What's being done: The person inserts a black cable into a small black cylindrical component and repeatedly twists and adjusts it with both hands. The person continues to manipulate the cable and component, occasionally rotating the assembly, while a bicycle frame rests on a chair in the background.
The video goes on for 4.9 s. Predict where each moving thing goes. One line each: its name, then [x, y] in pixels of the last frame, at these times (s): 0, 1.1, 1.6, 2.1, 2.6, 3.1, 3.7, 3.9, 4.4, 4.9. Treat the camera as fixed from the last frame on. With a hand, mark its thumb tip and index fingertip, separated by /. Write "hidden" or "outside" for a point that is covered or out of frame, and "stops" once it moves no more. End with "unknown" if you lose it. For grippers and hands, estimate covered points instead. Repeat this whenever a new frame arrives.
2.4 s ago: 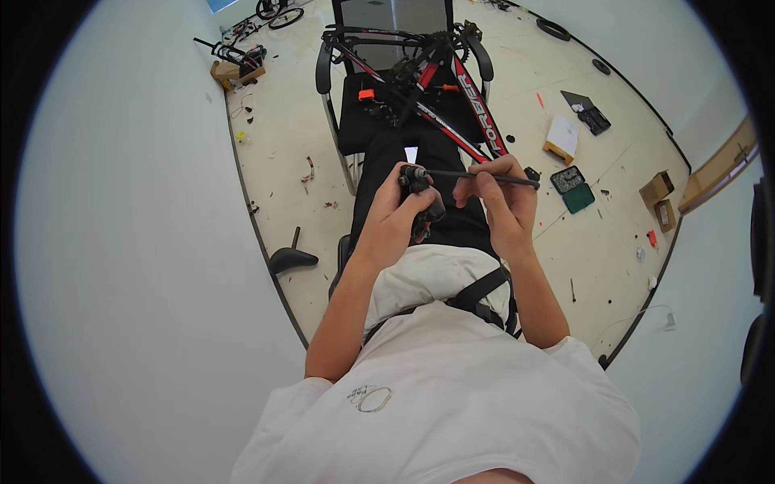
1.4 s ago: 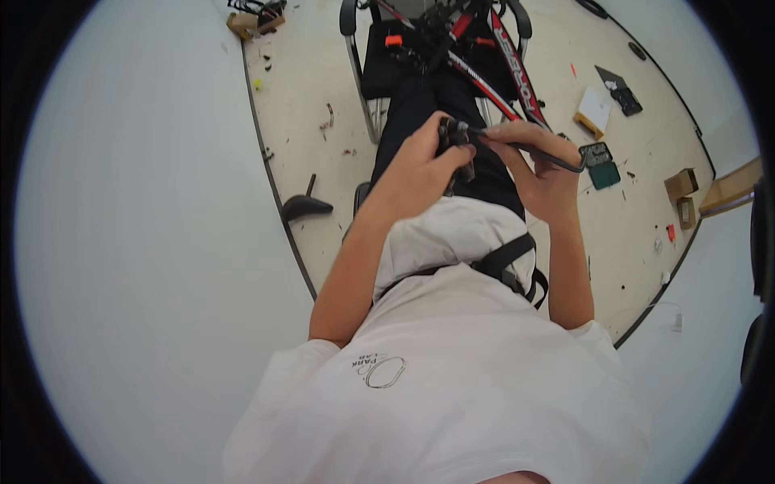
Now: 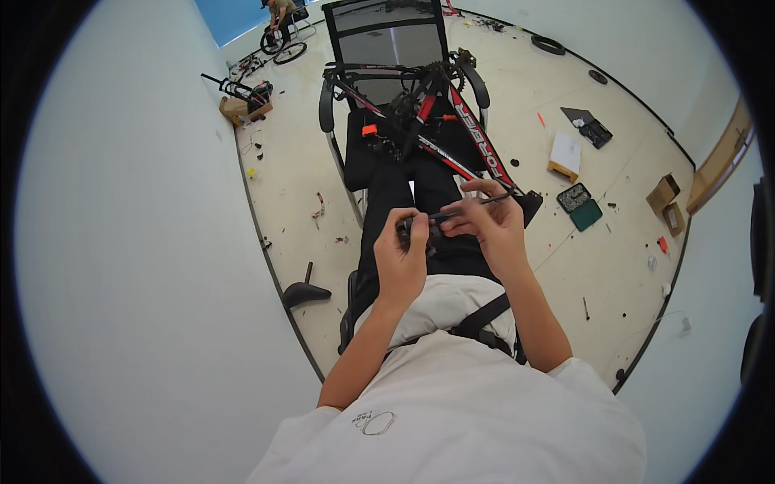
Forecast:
small black bicycle component: [412, 234] [442, 255] [443, 254] [428, 252] [420, 251] [422, 252] [425, 249] [426, 251] [421, 255] [419, 248]
black L-shaped hex key: [475, 206] [476, 211] [473, 211] [466, 212] [459, 205] [460, 204] [463, 205] [465, 209] [464, 218] [459, 205]
left hand: [423, 217]/[422, 219] [435, 222]/[444, 238] [435, 221]/[443, 239] [421, 217]/[431, 237] [412, 215]/[418, 229] [414, 215]/[423, 226] [420, 216]/[428, 228] [422, 217]/[428, 231] [419, 219]/[426, 241] [411, 213]/[418, 223]
right hand: [471, 198]/[461, 188] [528, 181]/[491, 173] [529, 179]/[492, 159] [522, 189]/[487, 192] [508, 184]/[481, 186] [507, 183]/[487, 179] [511, 179]/[485, 167] [511, 182]/[485, 171] [508, 195]/[479, 196] [507, 189]/[480, 184]

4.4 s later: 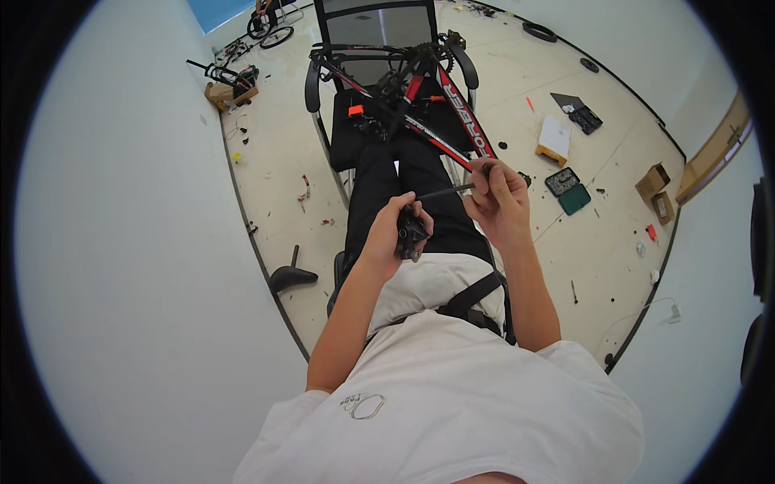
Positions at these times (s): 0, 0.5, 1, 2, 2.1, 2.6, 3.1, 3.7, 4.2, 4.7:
small black bicycle component: [409, 230] [408, 222] [423, 220] [404, 207] [400, 206] [399, 208] [410, 215] [404, 213] [413, 221] [414, 223]
black L-shaped hex key: [453, 190] [448, 177] [458, 178] [453, 175] [453, 173] [450, 171] [455, 185] [455, 182] [449, 174] [455, 186]
left hand: [407, 193]/[415, 215] [398, 186]/[406, 197] [417, 193]/[418, 195] [424, 202]/[419, 193] [420, 199]/[417, 190] [417, 195]/[417, 189] [430, 207]/[427, 199] [424, 201]/[424, 195] [415, 195]/[419, 193] [424, 202]/[426, 198]
right hand: [499, 167]/[468, 167] [497, 161]/[469, 156] [506, 155]/[489, 152] [498, 153]/[484, 148] [497, 153]/[482, 154] [494, 159]/[481, 142] [496, 154]/[474, 144] [497, 156]/[482, 149] [494, 156]/[480, 143] [495, 159]/[485, 159]

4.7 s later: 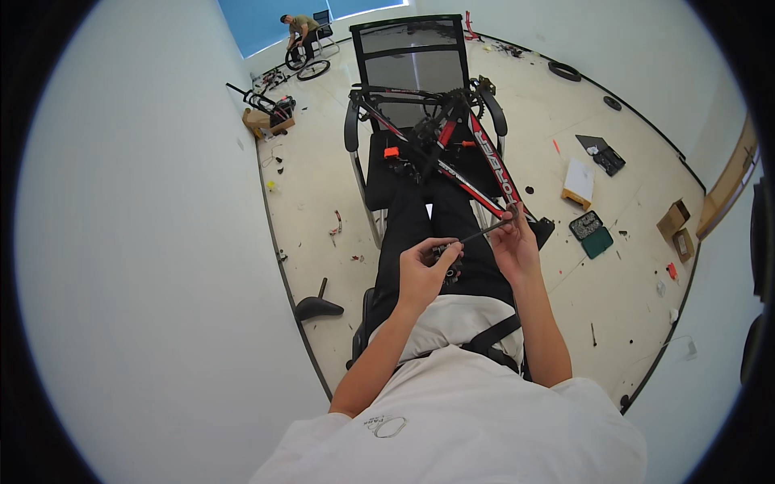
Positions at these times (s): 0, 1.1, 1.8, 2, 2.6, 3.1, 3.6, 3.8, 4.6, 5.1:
right hand: [523, 206]/[514, 206] [521, 217]/[512, 201] [513, 210]/[504, 203] [517, 209]/[505, 200] [523, 207]/[506, 198] [525, 209]/[510, 208] [508, 215]/[505, 222] [505, 218]/[503, 218] [487, 225]/[481, 223] [486, 224]/[479, 222]

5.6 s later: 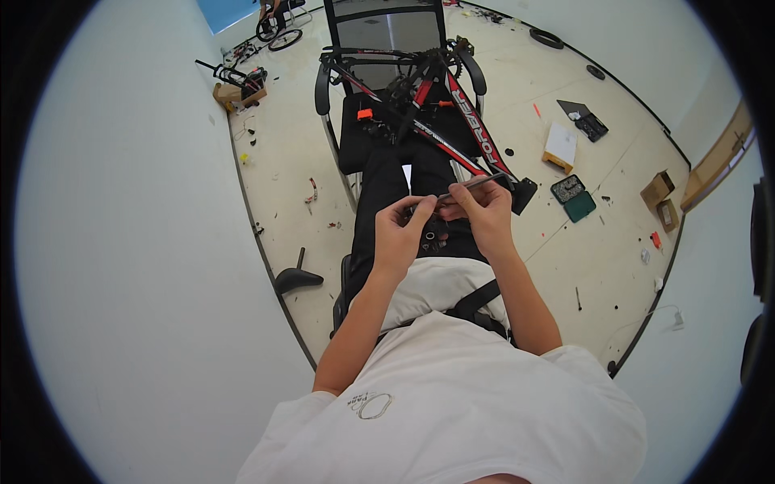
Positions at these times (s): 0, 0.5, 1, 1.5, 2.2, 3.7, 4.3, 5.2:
small black bicycle component: [430, 230] [420, 227] [418, 227] [422, 227] [417, 226] [420, 235] [404, 217] [423, 236]
black L-shaped hex key: [470, 186] [466, 191] [469, 200] [472, 198] [463, 193] [459, 206] [457, 198] [456, 207]
left hand: [431, 199]/[437, 203] [415, 187]/[426, 205] [416, 189]/[425, 202] [422, 193]/[428, 206] [417, 188]/[422, 204] [426, 195]/[427, 216] [425, 198]/[420, 208] [423, 196]/[427, 217]
right hand: [453, 186]/[453, 188] [447, 189]/[443, 190] [441, 193]/[443, 195] [443, 195]/[448, 205] [446, 192]/[446, 197] [480, 186]/[481, 197] [488, 171]/[466, 172] [489, 187]/[475, 197]

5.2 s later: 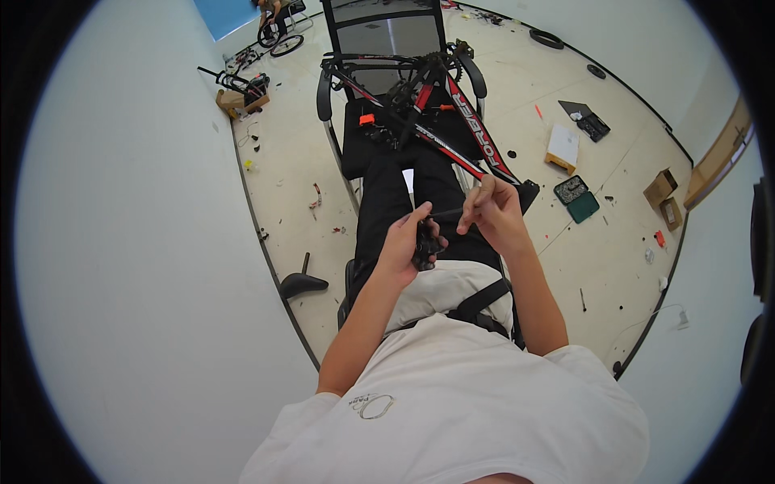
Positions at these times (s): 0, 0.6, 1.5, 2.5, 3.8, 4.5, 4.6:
small black bicycle component: [425, 241] [410, 232] [392, 235] [418, 241] [417, 223] [416, 227] [414, 230]
black L-shaped hex key: [457, 212] [452, 197] [441, 202] [454, 201] [431, 238] [426, 221] [424, 224]
left hand: [424, 202]/[429, 222] [408, 191]/[413, 212] [407, 210]/[402, 216] [415, 195]/[413, 209] [432, 217]/[430, 213] [425, 233]/[423, 220] [423, 237]/[423, 226]
right hand: [489, 191]/[476, 202] [483, 183]/[474, 186] [472, 182]/[483, 206] [464, 194]/[456, 192] [435, 213]/[437, 222] [426, 229]/[430, 223] [424, 232]/[428, 226]

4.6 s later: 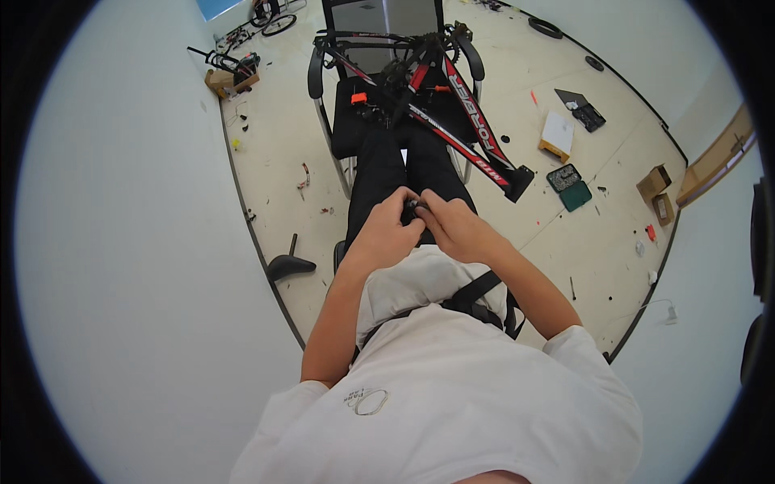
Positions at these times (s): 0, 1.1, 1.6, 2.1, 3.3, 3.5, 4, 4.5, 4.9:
small black bicycle component: [409, 212] [416, 218] [418, 228] [385, 216] [428, 235] [417, 222] stops
black L-shaped hex key: [420, 206] hidden [442, 210] [404, 192] [445, 212] [455, 194] [438, 202] [435, 204] [441, 209]
left hand: [419, 219]/[418, 208] [405, 187]/[417, 201] [408, 176]/[427, 213] [354, 177]/[384, 193] [424, 186]/[439, 219] [406, 174]/[428, 203] [414, 178]/[431, 209] [415, 182]/[427, 215] [422, 183]/[429, 220]
right hand: [420, 213]/[424, 207] [415, 201]/[419, 205] [427, 213]/[427, 215] [402, 223]/[424, 194] [448, 219]/[451, 231] [461, 195]/[481, 226] [444, 206]/[447, 230] [439, 209]/[438, 225] [438, 218]/[447, 232]

